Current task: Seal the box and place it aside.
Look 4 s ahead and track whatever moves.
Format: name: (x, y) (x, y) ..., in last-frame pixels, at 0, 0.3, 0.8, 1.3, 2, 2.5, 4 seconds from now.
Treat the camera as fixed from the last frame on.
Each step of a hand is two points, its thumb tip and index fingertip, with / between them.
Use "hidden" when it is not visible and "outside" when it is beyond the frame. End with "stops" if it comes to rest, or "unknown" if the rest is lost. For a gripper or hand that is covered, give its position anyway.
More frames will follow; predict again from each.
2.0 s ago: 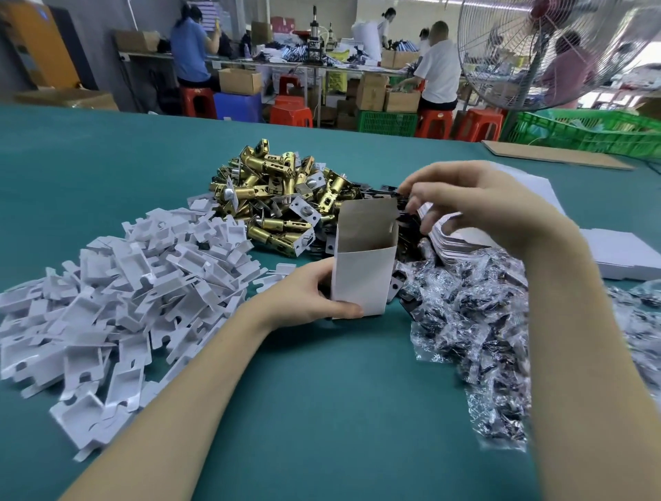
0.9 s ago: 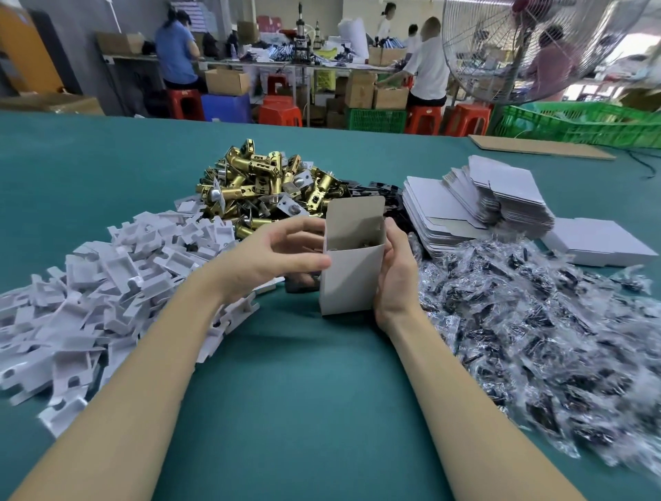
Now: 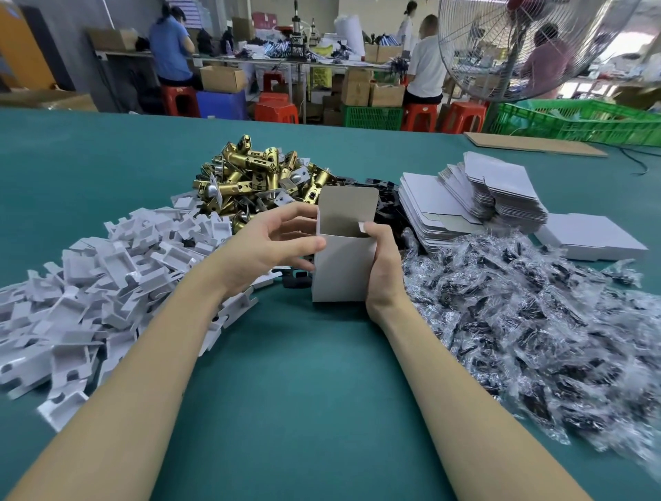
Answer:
left hand: (321, 242)/(330, 220) (309, 207)/(335, 214) (331, 223)/(330, 198) (334, 220)/(342, 216) (338, 220)/(350, 215) (333, 224)/(344, 214) (354, 224)/(360, 220)
right hand: (360, 224)/(333, 227) (357, 231)/(333, 235) (358, 228)/(334, 227) (363, 224)/(331, 233) (384, 211)/(331, 224) (371, 204)/(331, 234) (373, 208)/(321, 226)

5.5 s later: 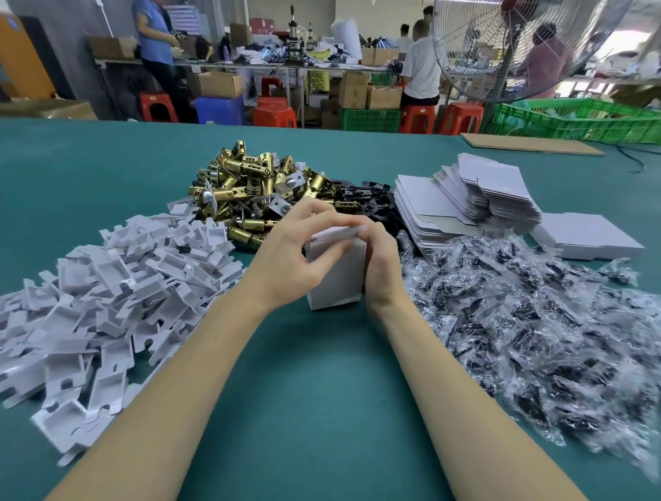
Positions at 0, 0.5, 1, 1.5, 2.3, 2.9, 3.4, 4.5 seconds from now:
small white cardboard box: (338, 272) (335, 270) (336, 271) (338, 272) (331, 273) (323, 269) (325, 271) (326, 236)
left hand: (348, 240)/(363, 219) (344, 240)/(358, 226) (342, 239)/(358, 229) (349, 240)/(358, 228) (351, 246)/(348, 240) (353, 269)/(341, 242) (354, 268)/(347, 242) (325, 242)/(320, 237)
right hand: (356, 227)/(330, 234) (354, 227)/(324, 234) (360, 233)/(321, 239) (360, 227)/(324, 235) (349, 233)/(332, 227) (339, 238)/(325, 230) (340, 251)/(329, 238) (310, 279)/(339, 214)

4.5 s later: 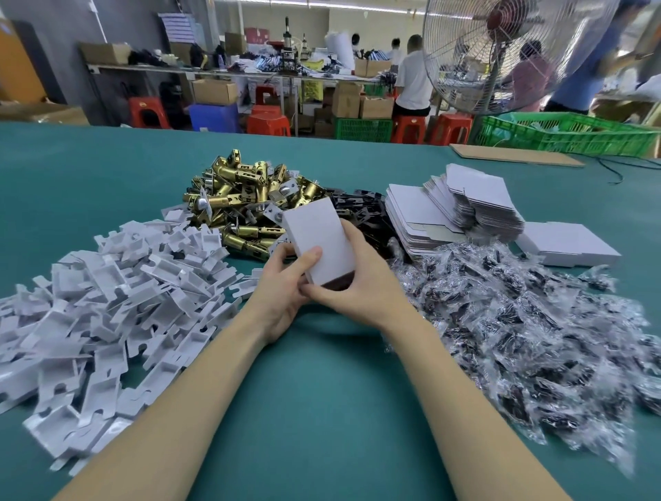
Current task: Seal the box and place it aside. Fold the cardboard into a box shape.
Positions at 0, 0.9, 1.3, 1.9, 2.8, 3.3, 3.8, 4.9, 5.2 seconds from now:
small white cardboard box: (319, 243) (442, 177) (520, 176) (550, 212) (543, 224) (557, 228) stops
left hand: (318, 249)/(313, 244) (435, 256)/(436, 266) (448, 283)/(441, 293) (448, 284)/(439, 292) (447, 282)/(439, 293) (430, 257)/(425, 280) (352, 240)/(352, 273) (360, 245)/(365, 276) (360, 246)/(365, 276)
right hand: (303, 285)/(331, 222) (419, 200)/(452, 179) (492, 190)/(503, 196) (540, 226)/(568, 212) (535, 249)/(560, 228) (451, 150)/(457, 140) (372, 250)/(365, 249) (399, 246)/(405, 235) (392, 247)/(397, 225)

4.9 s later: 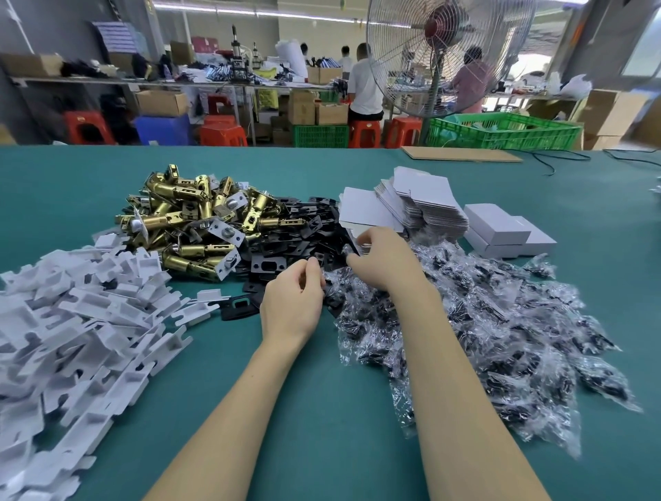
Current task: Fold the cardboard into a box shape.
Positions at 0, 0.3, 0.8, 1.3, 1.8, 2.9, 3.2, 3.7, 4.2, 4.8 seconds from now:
white cardboard box blank: (368, 211) (365, 210) (347, 207) (335, 205) (338, 264) (320, 248) (323, 251) (328, 255) (327, 257) (310, 280)
left hand: (310, 256)/(319, 287) (311, 256)/(320, 287) (315, 257)/(318, 286) (281, 226)/(306, 253) (308, 248)/(342, 268) (303, 241)/(305, 232) (325, 241)/(311, 226) (330, 256)/(322, 232) (331, 258)/(322, 232) (315, 240)/(337, 242)
right hand: (351, 253)/(358, 241) (345, 255)/(349, 231) (353, 220)/(345, 209) (407, 197)/(404, 183) (367, 210)/(356, 214) (319, 213)/(317, 210) (321, 208)/(320, 206) (324, 217)/(319, 219) (320, 220)/(317, 222) (313, 220)/(312, 220)

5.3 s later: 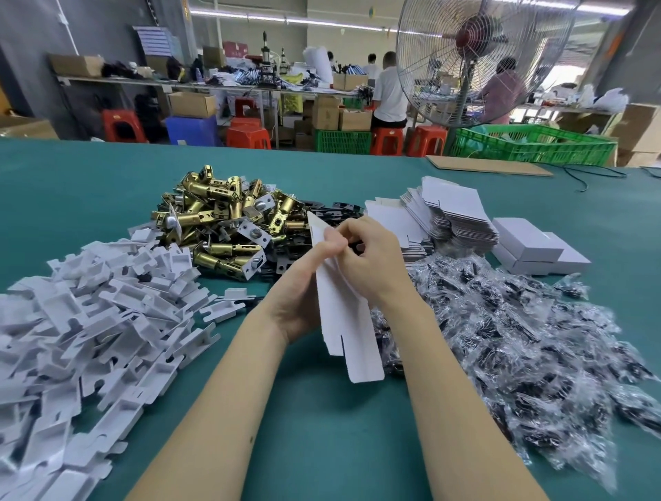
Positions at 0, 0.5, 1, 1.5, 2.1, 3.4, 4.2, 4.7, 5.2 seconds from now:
white cardboard box blank: (342, 297) (329, 294) (323, 263) (317, 255) (306, 241) (325, 265) (333, 260) (330, 267) (329, 268)
left hand: (350, 240)/(373, 249) (350, 245)/(367, 257) (328, 224)/(340, 227) (307, 217)/(314, 220) (329, 227)/(306, 225) (334, 251)/(333, 226) (320, 232)/(308, 204) (309, 221)/(314, 214) (310, 223)/(315, 214)
right hand: (328, 230)/(334, 249) (321, 220)/(341, 252) (318, 283)/(330, 240) (308, 280)/(316, 281) (299, 269)/(332, 265) (335, 229)/(332, 210) (346, 231)/(347, 210) (347, 234)/(342, 209) (352, 243)/(345, 218)

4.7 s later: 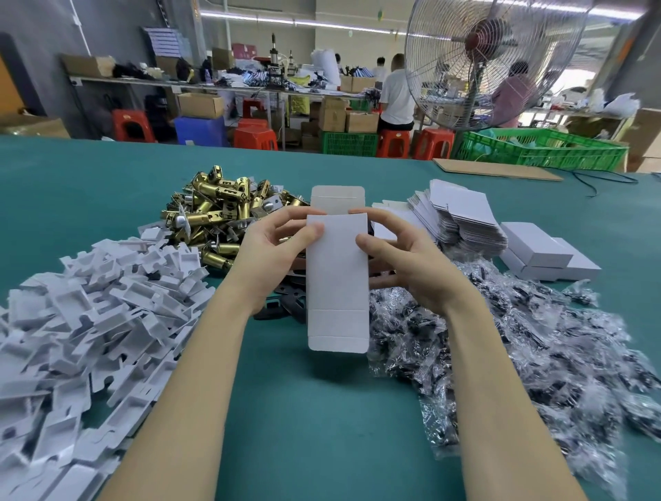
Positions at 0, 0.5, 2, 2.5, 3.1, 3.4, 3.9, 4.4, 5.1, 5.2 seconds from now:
white cardboard box blank: (338, 269) (337, 270) (338, 281) (359, 290) (367, 291) (366, 294) (369, 301) (367, 284) (377, 292) (378, 295)
left hand: (318, 223)/(322, 216) (319, 224)/(324, 215) (313, 221)/(321, 210) (321, 244)/(320, 238) (330, 241)/(338, 230) (332, 236)/(337, 235) (336, 240)/(340, 245) (342, 232)/(341, 220) (330, 224)/(356, 225) (331, 229)/(355, 228)
right hand: (356, 236)/(350, 211) (361, 245)/(354, 220) (352, 240)/(346, 224) (355, 237)/(351, 217) (356, 235)/(345, 218) (351, 236)/(339, 220) (350, 238)/(338, 232) (364, 217)/(360, 225) (371, 221)/(353, 231) (370, 221)/(351, 234)

